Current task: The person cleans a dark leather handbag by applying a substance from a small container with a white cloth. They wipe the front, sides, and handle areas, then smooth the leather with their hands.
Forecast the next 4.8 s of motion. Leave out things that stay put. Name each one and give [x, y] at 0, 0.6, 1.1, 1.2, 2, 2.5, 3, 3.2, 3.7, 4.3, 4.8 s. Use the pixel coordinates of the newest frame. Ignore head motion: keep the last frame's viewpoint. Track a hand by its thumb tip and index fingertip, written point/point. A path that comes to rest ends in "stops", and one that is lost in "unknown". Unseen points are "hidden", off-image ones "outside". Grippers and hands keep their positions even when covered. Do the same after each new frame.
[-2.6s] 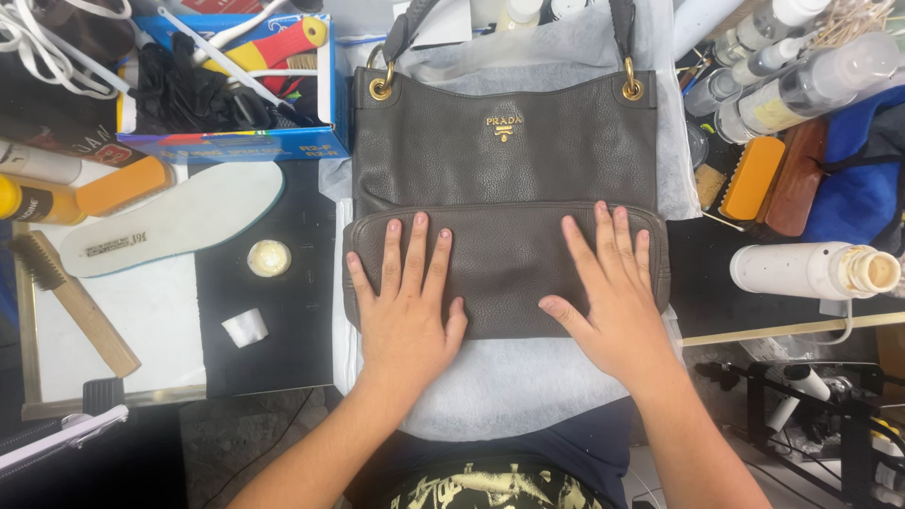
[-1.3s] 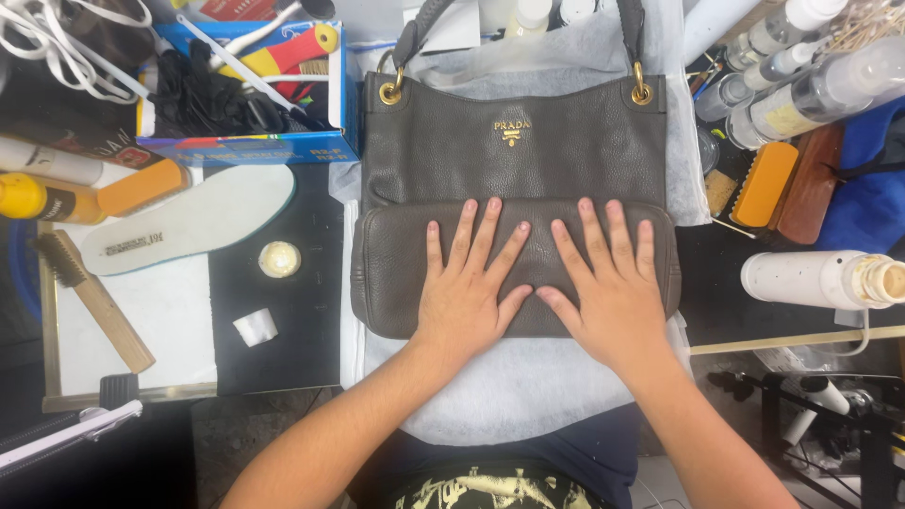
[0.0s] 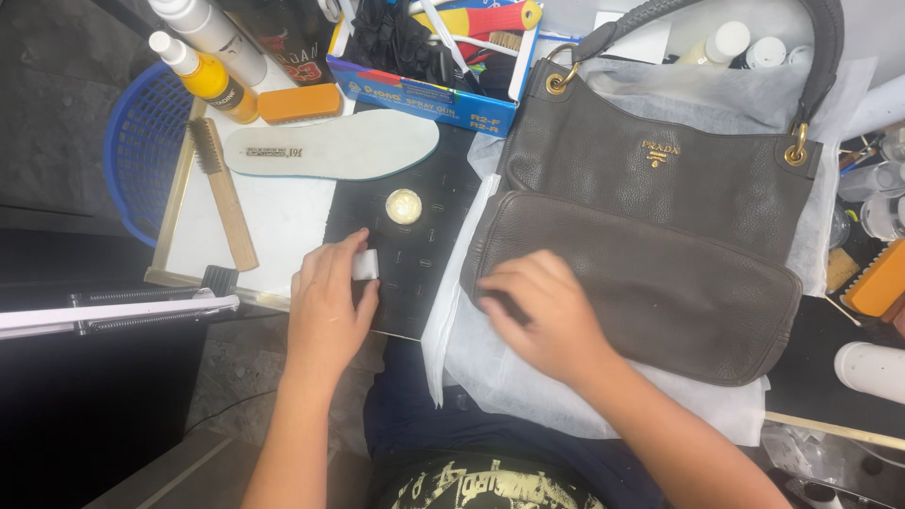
small folded white cloth: [365, 264] [418, 194] [401, 206] [398, 203] [549, 228] [585, 241] [702, 275] [734, 298] [804, 323] [419, 198] [396, 199]
left hand: [377, 286]/[362, 230] [422, 233]/[372, 170] [419, 227]/[370, 174] [420, 227]/[371, 176] [416, 233]/[382, 187] [503, 260]/[502, 225] [507, 258]/[512, 222] [504, 257]/[513, 224] [502, 253]/[512, 222] [490, 245]/[497, 226] [487, 244]/[491, 234]
right hand: [488, 304]/[488, 286] [423, 211]/[424, 190] [418, 218]/[406, 201] [419, 218]/[405, 198] [551, 241]/[557, 225] [595, 257]/[597, 241] [711, 294]/[718, 282] [739, 314]/[744, 303] [804, 344]/[814, 334] [434, 210]/[428, 195] [418, 205]/[414, 198]

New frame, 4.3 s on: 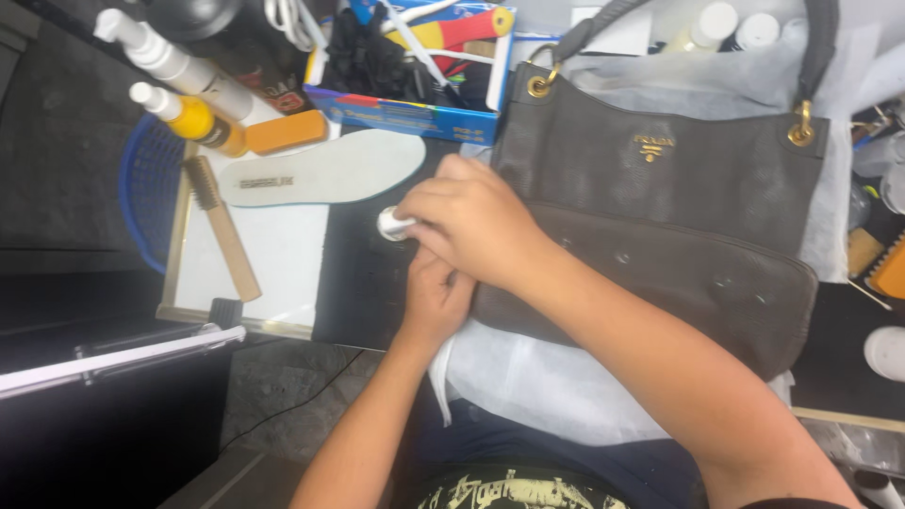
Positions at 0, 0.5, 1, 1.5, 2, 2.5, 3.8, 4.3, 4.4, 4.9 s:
small folded white cloth: [396, 222] [385, 223] [387, 214] [500, 289] [525, 306] [619, 326] [373, 212] [687, 335] [693, 342] [711, 338]
left hand: [476, 258]/[481, 239] [473, 258]/[476, 247] [471, 258]/[477, 245] [462, 270]/[482, 232] stops
right hand: [412, 233]/[404, 219] [402, 226]/[396, 220] [394, 216]/[389, 205] [510, 304]/[500, 288] [542, 320]/[533, 305] [633, 341]/[635, 326] [378, 223]/[372, 208] [688, 335]/[691, 321] [714, 357]/[720, 344] [718, 358]/[728, 347]

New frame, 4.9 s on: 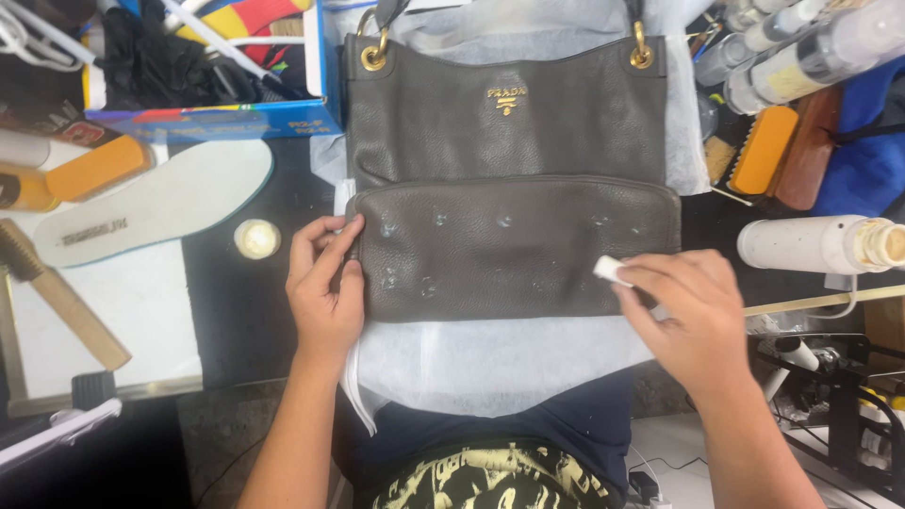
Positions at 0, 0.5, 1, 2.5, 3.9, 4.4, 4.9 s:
small folded white cloth: [611, 269] [558, 276] [290, 192] [285, 179] stops
left hand: [352, 266]/[359, 221] [354, 265]/[361, 221] [348, 267]/[339, 231] [532, 263]/[478, 186] [576, 285]/[574, 206] [638, 330]/[614, 232] [566, 287]/[525, 196]
right hand: [616, 289]/[620, 277] [568, 294]/[566, 274] [273, 196]/[279, 177] [631, 237]/[652, 177] [590, 277]/[617, 208] [704, 251]/[684, 177] [664, 262]/[664, 188]

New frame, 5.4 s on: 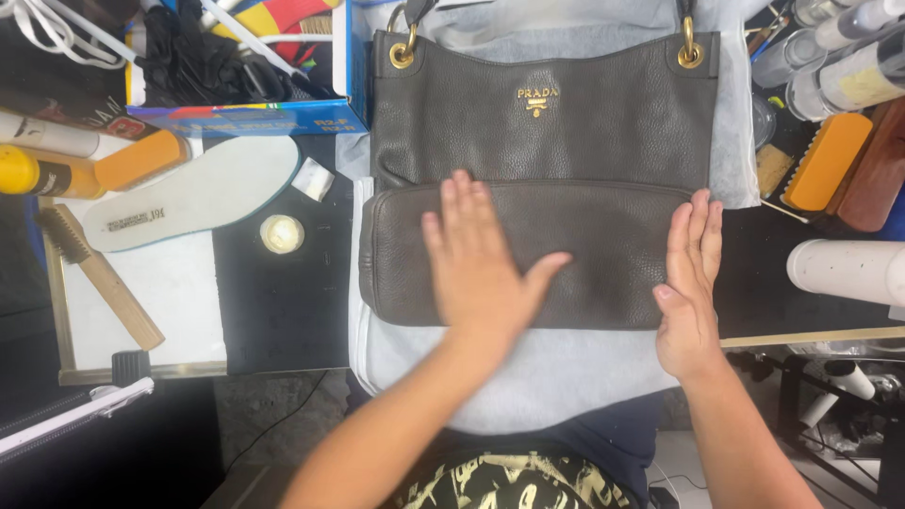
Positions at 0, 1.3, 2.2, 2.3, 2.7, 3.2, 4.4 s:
left hand: [573, 261]/[484, 185] [453, 311]/[460, 241] [385, 243]/[398, 183] [375, 239]/[398, 183] [374, 233]/[398, 176] [384, 235]/[399, 174] [542, 324]/[515, 235]
right hand: [666, 288]/[685, 207] [467, 262]/[500, 187] [426, 362]/[388, 298] [438, 378]/[391, 323] [420, 387]/[375, 325] [542, 338]/[529, 267] [671, 248]/[679, 191]

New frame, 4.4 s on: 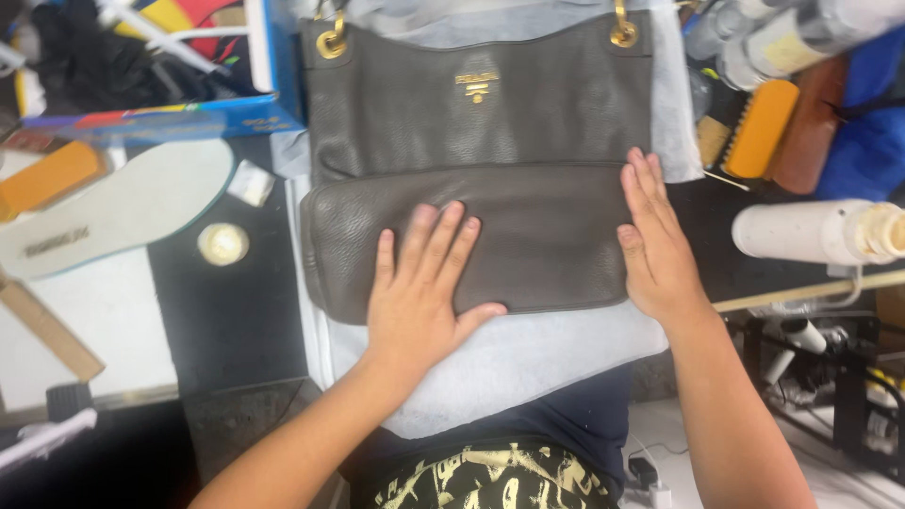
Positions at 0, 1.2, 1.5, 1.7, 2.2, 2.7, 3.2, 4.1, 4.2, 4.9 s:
small open jar of cream: [222, 243] [218, 230] [216, 231] [219, 230] [216, 230] [218, 228] [220, 234] [221, 232] [225, 236] [399, 238]
left hand: [504, 308]/[471, 220] [231, 256]/[174, 229] [232, 253]/[175, 229] [232, 252]/[175, 230] [219, 260]/[146, 236] [241, 249]/[142, 211] [236, 248]/[144, 225] [247, 244]/[165, 222] [250, 246]/[165, 223] [407, 265]/[355, 202]
right hand: [624, 223]/[628, 166] [232, 264]/[186, 245] [222, 261]/[166, 248] [334, 290]/[282, 285] [442, 312]/[409, 282] [320, 270]/[277, 249] [248, 250]/[200, 232] [524, 330]/[514, 306] [539, 306]/[528, 276] [522, 280]/[494, 251]

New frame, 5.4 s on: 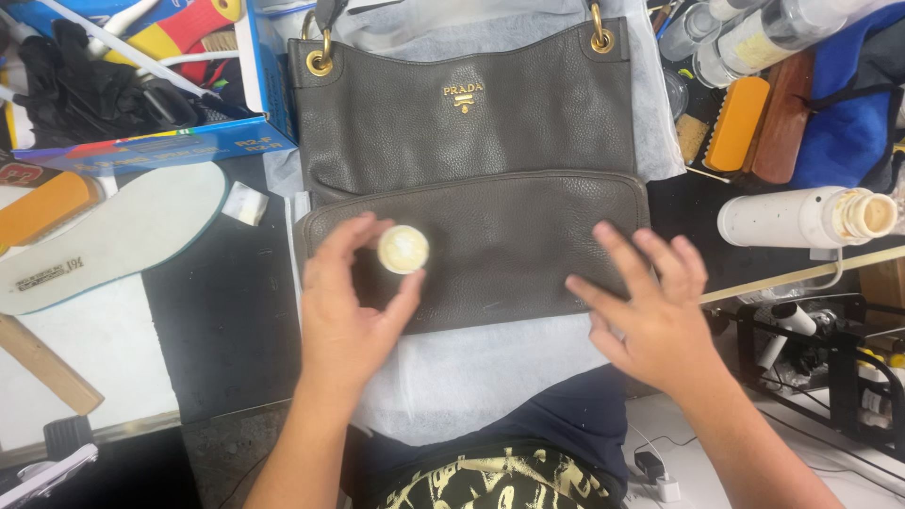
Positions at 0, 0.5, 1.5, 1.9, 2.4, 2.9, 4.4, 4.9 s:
small open jar of cream: [403, 250] [467, 268] [347, 268] [438, 255] [415, 248] [402, 248] [271, 274] [218, 269]
left hand: [419, 274]/[368, 217] [476, 294]/[449, 231] [363, 292]/[306, 240] [446, 282]/[417, 221] [429, 274]/[388, 218] [415, 273]/[365, 213] [297, 293]/[212, 250] [249, 285]/[162, 255]
right hand: [594, 315]/[571, 287] [501, 298]/[463, 268] [485, 250]/[460, 218] [473, 289]/[450, 266] [574, 235]/[564, 202] [520, 248]/[516, 200] [338, 308]/[284, 286] [369, 278]/[321, 253]

